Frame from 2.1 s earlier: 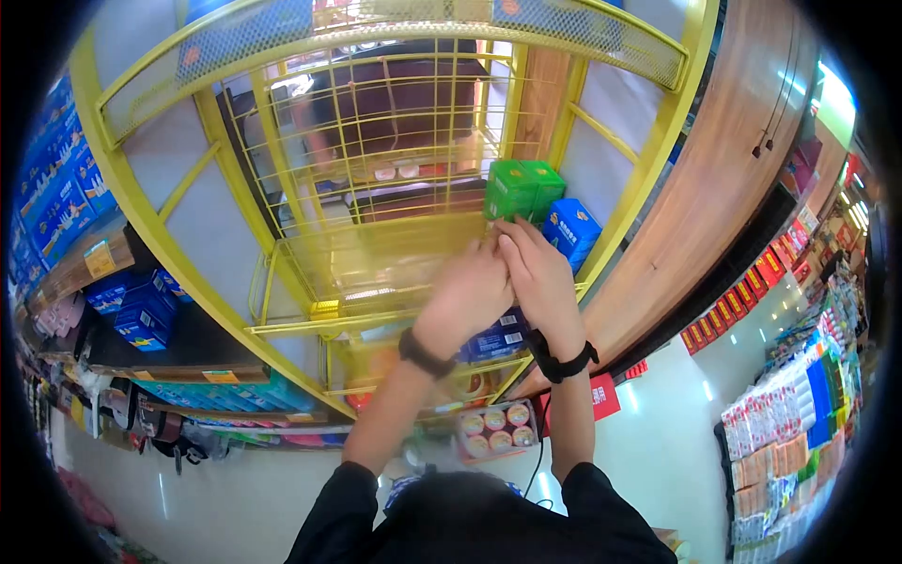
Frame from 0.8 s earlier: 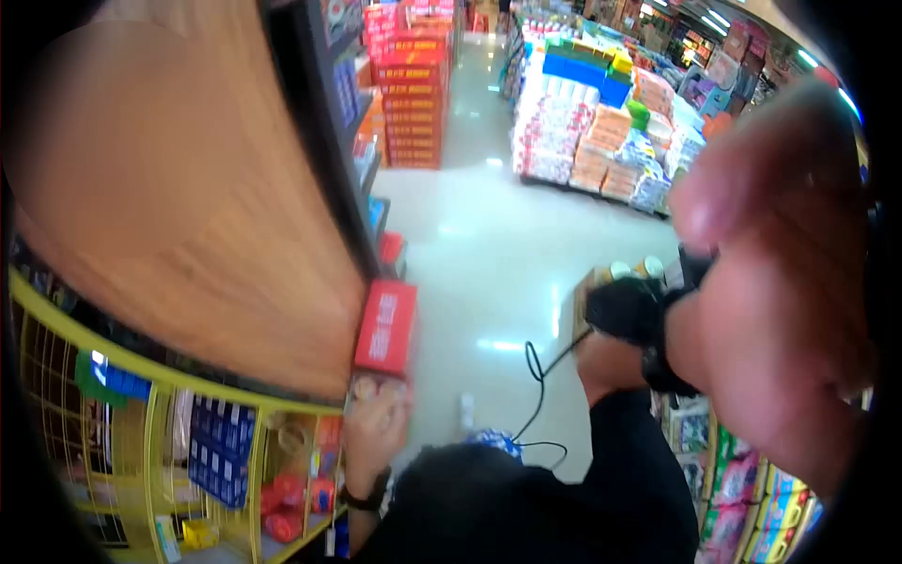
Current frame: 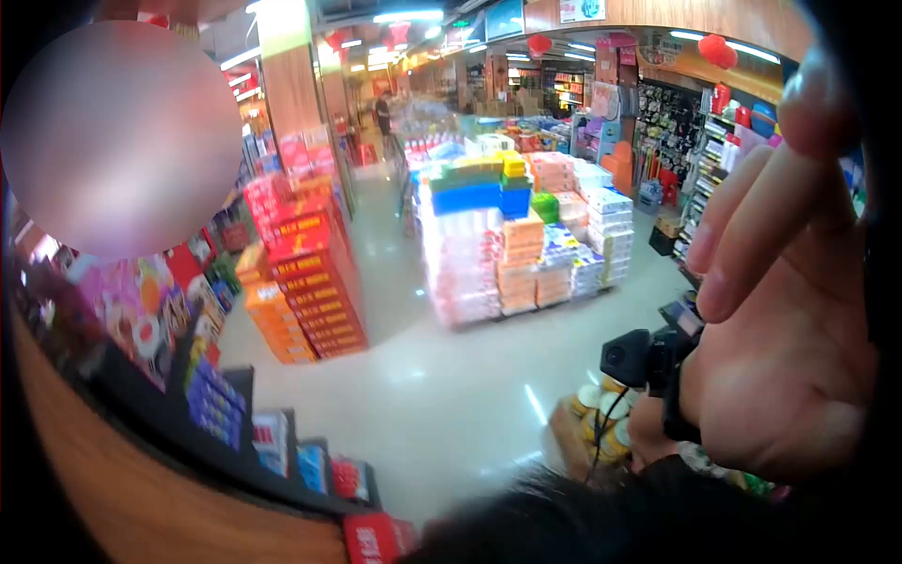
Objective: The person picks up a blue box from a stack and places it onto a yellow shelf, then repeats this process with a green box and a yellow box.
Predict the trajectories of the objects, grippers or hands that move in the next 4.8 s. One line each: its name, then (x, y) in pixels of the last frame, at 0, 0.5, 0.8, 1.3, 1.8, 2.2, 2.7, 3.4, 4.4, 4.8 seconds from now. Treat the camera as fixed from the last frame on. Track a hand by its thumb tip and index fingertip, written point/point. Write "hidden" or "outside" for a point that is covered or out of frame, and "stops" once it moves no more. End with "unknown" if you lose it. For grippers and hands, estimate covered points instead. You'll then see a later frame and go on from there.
small green box: hidden (449, 172) (449, 172) (449, 172) (449, 172) (449, 172) (449, 172) (444, 171) (422, 233) (437, 274)
left hand: (470, 511)/(474, 506) (449, 385)/(453, 382) (475, 330)/(477, 329) (497, 277)/(500, 277) (478, 225)/(480, 224) (458, 196)/(459, 193) (446, 172)/(445, 166) (442, 163)/(439, 159) (432, 220)/(417, 225) (446, 255)/(435, 263)

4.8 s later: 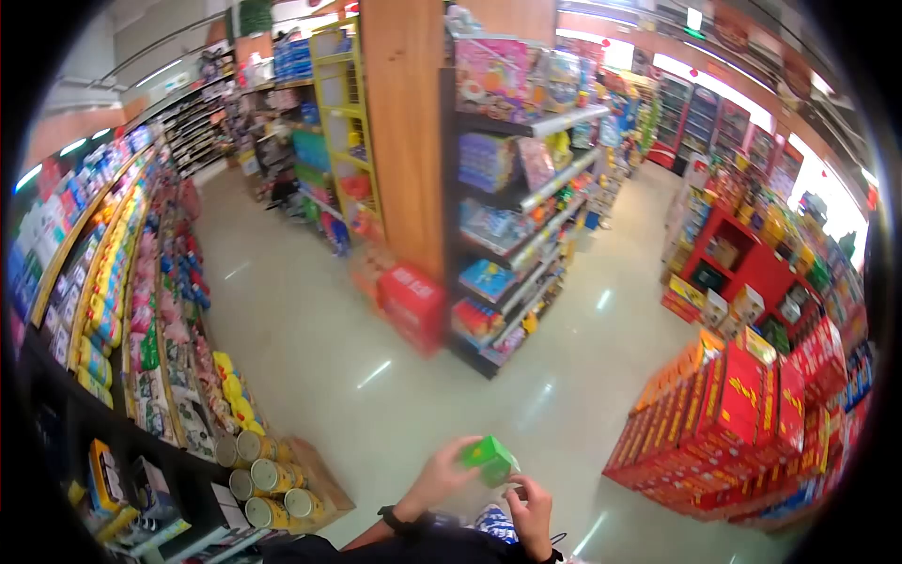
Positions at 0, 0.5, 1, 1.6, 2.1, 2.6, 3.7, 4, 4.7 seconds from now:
small green box: (489, 460) (418, 349) (360, 291) (307, 225) (302, 194) (319, 149) (354, 96) (359, 96) (365, 92)
left hand: (479, 469)/(481, 438) (415, 353)/(406, 331) (359, 292)/(349, 280) (303, 223)/(298, 218) (299, 193)/(296, 190) (315, 155)/(314, 149) (347, 96)/(349, 89) (350, 98)/(354, 91) (354, 101)/(363, 96)
right hand: (509, 490)/(510, 480) (443, 360)/(442, 357) (380, 293)/(380, 290) (320, 225)/(322, 222) (310, 197)/(315, 192) (322, 152)/(327, 144) (354, 103)/(362, 100) stops

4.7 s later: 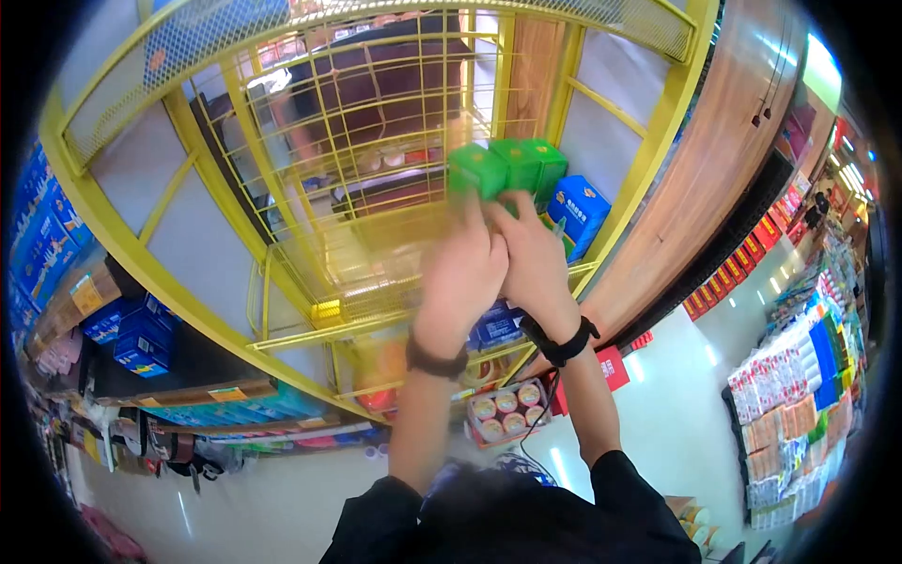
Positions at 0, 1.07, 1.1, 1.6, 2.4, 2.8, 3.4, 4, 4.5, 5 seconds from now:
left hand: (497, 233)/(468, 190) (500, 231)/(471, 196) (498, 232)/(468, 196) (662, 400)/(666, 384) (728, 446)/(727, 445) (770, 409)/(772, 410) (799, 392)/(798, 394) (815, 374)/(814, 375) (831, 340)/(831, 341) (842, 328)/(844, 322)
right hand: (488, 249)/(484, 210) (498, 249)/(502, 216) (500, 251)/(504, 217) (652, 415)/(658, 389) (759, 452)/(756, 451) (785, 400)/(785, 397) (804, 392)/(802, 391) (821, 376)/(820, 376) (832, 353)/(833, 352) (841, 340)/(843, 337)

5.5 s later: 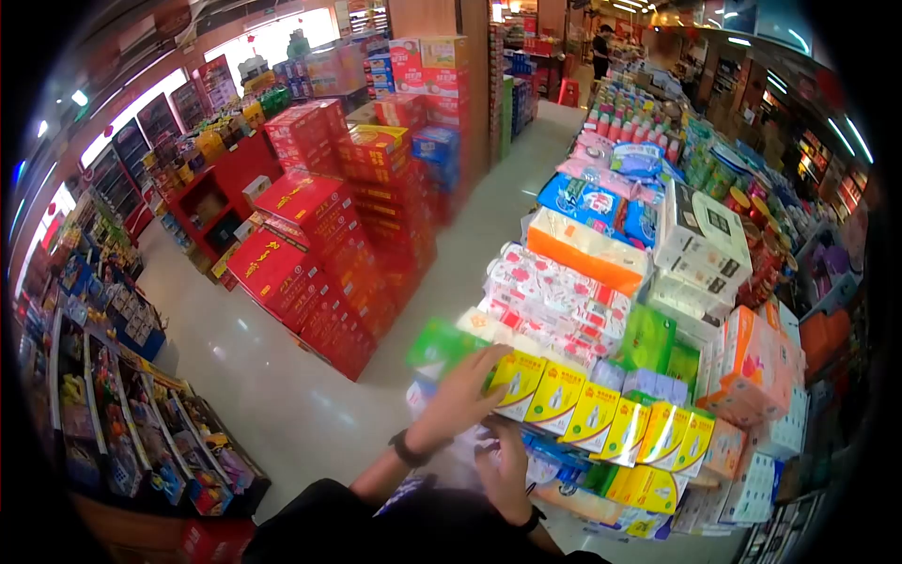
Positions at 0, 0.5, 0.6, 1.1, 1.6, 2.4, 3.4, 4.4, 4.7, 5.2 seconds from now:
small yellow box: (514, 384) (417, 412) (370, 429) (227, 538) outside hidden hidden hidden hidden hidden
left hand: (503, 388)/(507, 349) (388, 436)/(372, 408) (344, 456)/(322, 434) (227, 563)/(204, 557) outside unknown
right hand: (479, 448)/(485, 417) (429, 461)/(430, 453) (395, 472)/(394, 466) (259, 544)/(251, 537) outside outside unknown

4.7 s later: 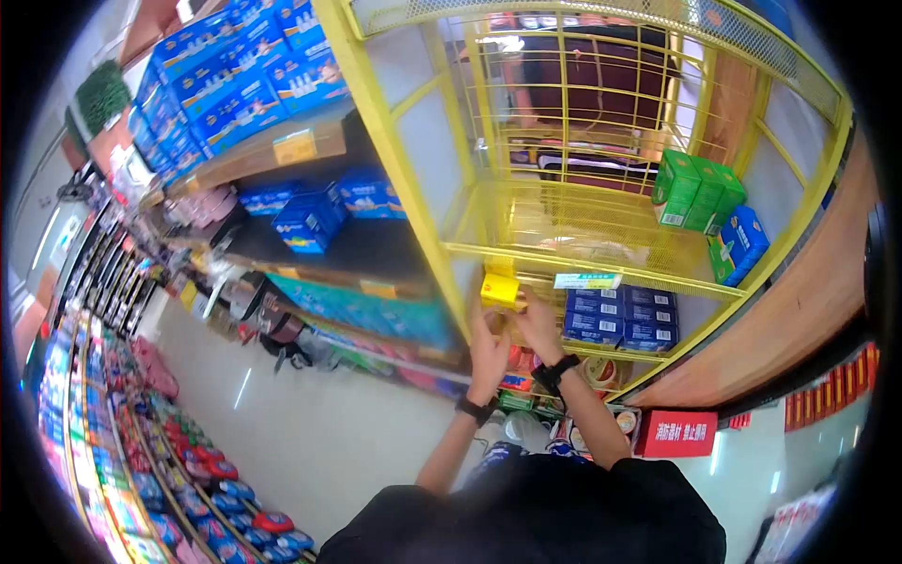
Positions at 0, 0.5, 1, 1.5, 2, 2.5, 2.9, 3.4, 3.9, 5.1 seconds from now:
left hand: (505, 333)/(478, 300) (506, 327)/(494, 296) (510, 325)/(501, 299) (511, 327)/(504, 301) (519, 342)/(516, 330) (613, 509)/(620, 495) outside/(680, 558) outside unknown
right hand: (512, 309)/(518, 290) (512, 301)/(518, 287) (508, 297)/(516, 285) (511, 302)/(517, 284) (547, 410)/(552, 393) (661, 516)/(667, 506) outside unknown

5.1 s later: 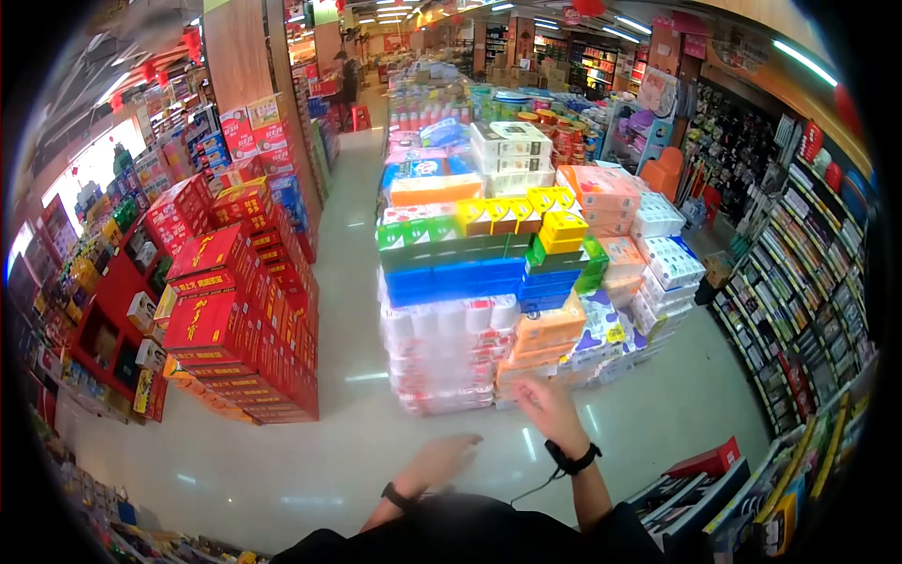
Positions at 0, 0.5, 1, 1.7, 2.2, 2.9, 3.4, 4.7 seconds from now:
small yellow box: (474, 214) (474, 214) (474, 214) (454, 222) (386, 317) outside hidden hidden
left hand: (472, 455)/(477, 438) (458, 289)/(459, 274) (466, 204)/(459, 189) (459, 214)/(447, 200) (390, 329)/(374, 321) outside unknown
right hand: (517, 394)/(517, 385) (491, 260)/(490, 253) (481, 238)/(480, 219) (474, 247)/(471, 240) (422, 311)/(420, 308) outside unknown

